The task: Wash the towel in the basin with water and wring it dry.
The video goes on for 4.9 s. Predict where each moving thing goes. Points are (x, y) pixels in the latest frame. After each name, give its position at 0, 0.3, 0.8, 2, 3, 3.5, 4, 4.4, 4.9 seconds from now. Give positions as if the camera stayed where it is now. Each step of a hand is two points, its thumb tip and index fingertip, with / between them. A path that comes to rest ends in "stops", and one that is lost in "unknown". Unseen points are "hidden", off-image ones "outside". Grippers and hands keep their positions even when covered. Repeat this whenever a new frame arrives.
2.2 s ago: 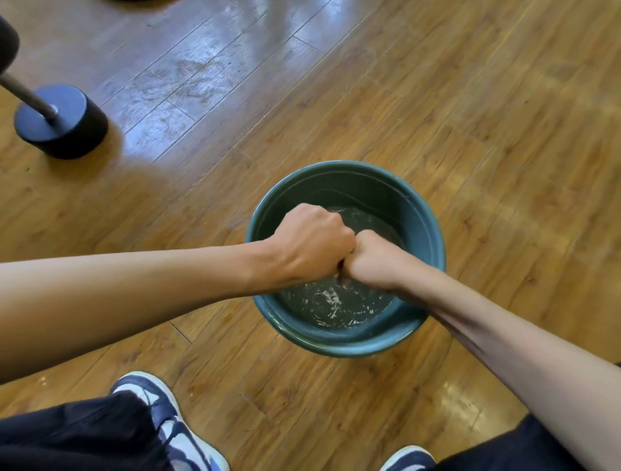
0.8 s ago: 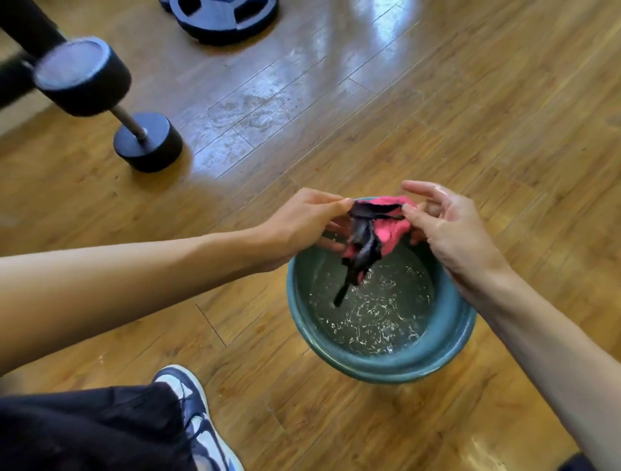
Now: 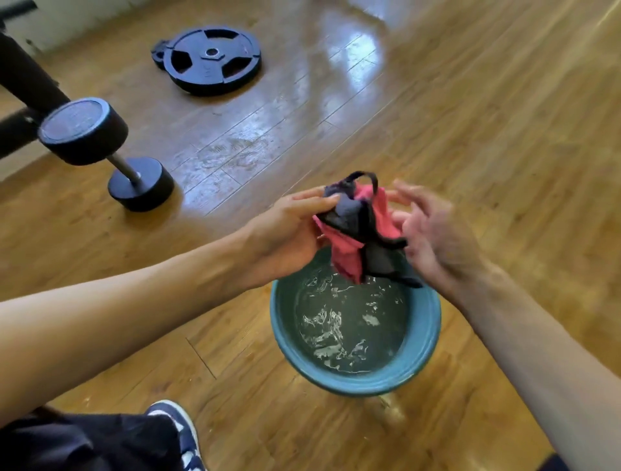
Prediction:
grey and pink towel: (361, 229) (343, 230) (359, 215) (376, 192) (351, 218) (344, 242) (353, 239) (356, 239) (343, 229)
left hand: (342, 206)/(357, 197) (312, 192)/(322, 187) (301, 214)/(306, 209) (309, 177)/(301, 196) (334, 209)/(356, 210) (333, 222)/(327, 229) (347, 235)/(356, 211) (345, 222)/(334, 227) (328, 231)/(327, 219)
right hand: (382, 191)/(363, 198) (349, 242)/(352, 228) (426, 173)/(407, 177) (432, 157)/(436, 152) (362, 266)/(339, 233) (356, 225)/(357, 227) (344, 220)/(362, 220) (346, 215)/(350, 230) (334, 203)/(331, 209)

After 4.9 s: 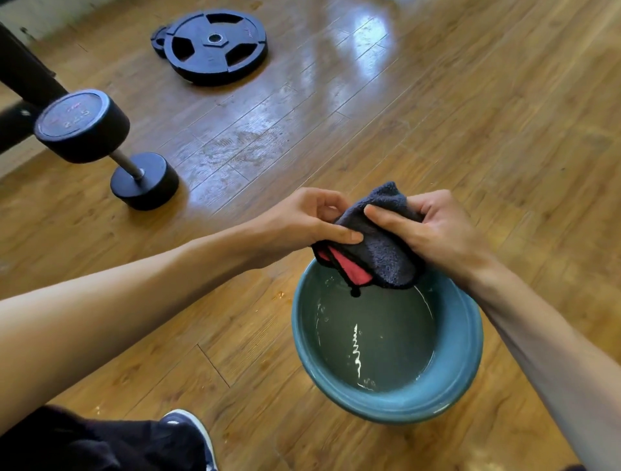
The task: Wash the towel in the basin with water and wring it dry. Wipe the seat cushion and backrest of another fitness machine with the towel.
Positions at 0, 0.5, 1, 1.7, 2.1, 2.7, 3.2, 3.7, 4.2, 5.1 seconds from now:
grey and pink towel: (376, 241) outside hidden outside outside outside outside outside outside outside
left hand: (358, 243)/(356, 227) outside unknown
right hand: (368, 213)/(363, 218) outside unknown

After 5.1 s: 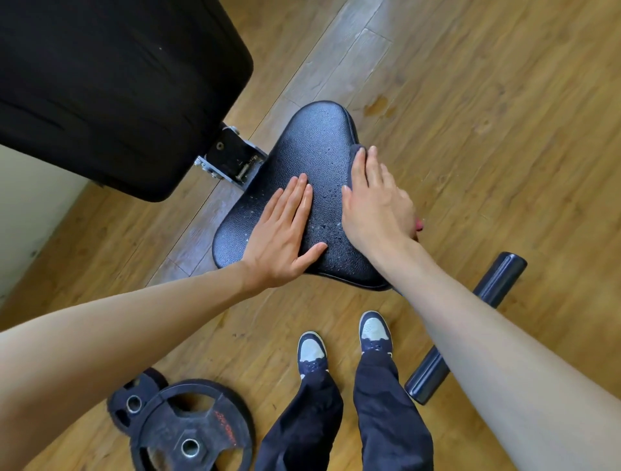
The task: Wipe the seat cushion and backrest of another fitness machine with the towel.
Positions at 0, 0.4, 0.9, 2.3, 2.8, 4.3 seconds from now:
grey and pink towel: (374, 185) (370, 184) (377, 203) (356, 165) (351, 159) (341, 150)
right hand: (346, 190)/(363, 156) (346, 187)/(364, 151) (347, 209)/(361, 173) (337, 172)/(353, 137) (333, 169)/(347, 133) (321, 171)/(323, 140)

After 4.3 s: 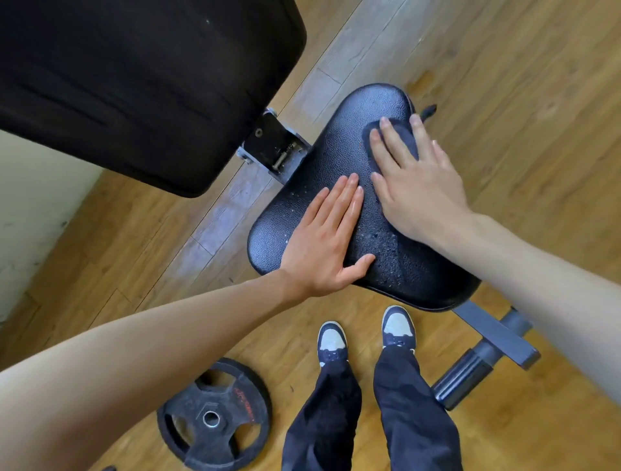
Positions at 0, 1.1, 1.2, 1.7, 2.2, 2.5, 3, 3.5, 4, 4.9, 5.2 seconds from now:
grey and pink towel: (403, 146) (389, 117) (379, 94) (386, 114) (390, 132) (397, 127) (403, 118) (394, 123) (385, 129) (396, 115) (432, 204)
left hand: (371, 248)/(355, 187) (373, 248)/(351, 190) (373, 247)/(350, 189) (371, 246)/(348, 194) (371, 249)/(350, 189) (358, 242)/(323, 180) (345, 239)/(311, 183) stops
right hand: (378, 170)/(381, 132) (369, 135)/(367, 100) (348, 107)/(351, 75) (333, 137)/(338, 97) (347, 156)/(347, 120) (374, 147)/(378, 106) (377, 136)/(380, 96) (363, 146)/(366, 103) (341, 150)/(343, 109) (378, 119)/(397, 82) (420, 206)/(435, 159)

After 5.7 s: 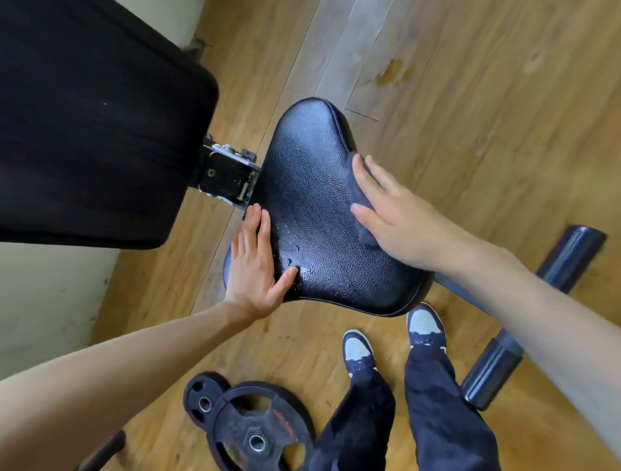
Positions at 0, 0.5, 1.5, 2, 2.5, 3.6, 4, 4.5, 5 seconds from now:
grey and pink towel: (366, 199) (375, 201) (368, 204) (410, 268) (398, 284) (360, 279) (369, 282) (341, 269) (340, 270)
left hand: (299, 258)/(266, 212) (310, 276)/(274, 204) (309, 273)/(274, 204) (309, 272)/(274, 202) (306, 272)/(273, 205) (289, 288)/(256, 219) (283, 284)/(256, 219) (275, 279)/(251, 223) (262, 284)/(244, 237)
right hand: (351, 206)/(353, 157) (357, 222)/(356, 171) (352, 204)/(352, 159) (385, 275)/(417, 240) (365, 292)/(389, 259) (350, 306)/(337, 259) (375, 302)/(343, 266) (347, 300)/(300, 259) (353, 300)/(303, 260)

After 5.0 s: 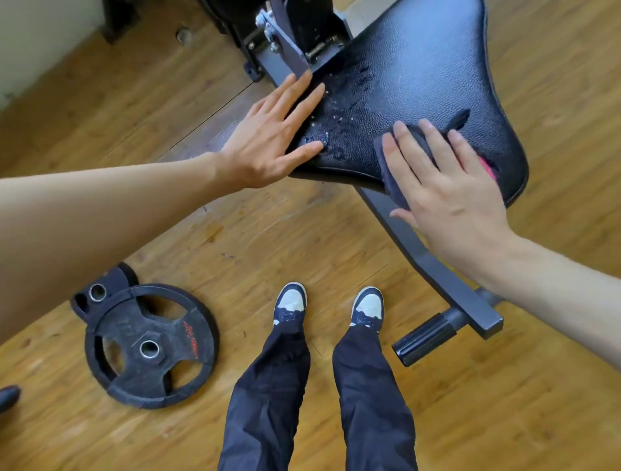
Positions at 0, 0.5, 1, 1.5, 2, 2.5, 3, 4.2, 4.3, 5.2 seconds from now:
grey and pink towel: (422, 163) (434, 171) (426, 161) (421, 146) (421, 121) (398, 125) (405, 68) (326, 86) (319, 107) (282, 135)
left hand: (326, 142)/(321, 85) (321, 134)/(320, 86) (322, 134)/(318, 87) (320, 132)/(315, 89) (320, 132)/(315, 89) (319, 134)/(316, 90) (319, 134)/(299, 85) (286, 164)/(254, 118) (288, 165)/(255, 118) (283, 182)/(256, 148)
right hand: (401, 207)/(400, 130) (406, 214)/(409, 141) (387, 187)/(396, 133) (393, 158)/(402, 111) (395, 127)/(406, 82) (371, 131)/(371, 92) (377, 68)/(375, 39) (300, 84)/(307, 80) (295, 111)/(295, 95) (253, 141)/(268, 135)

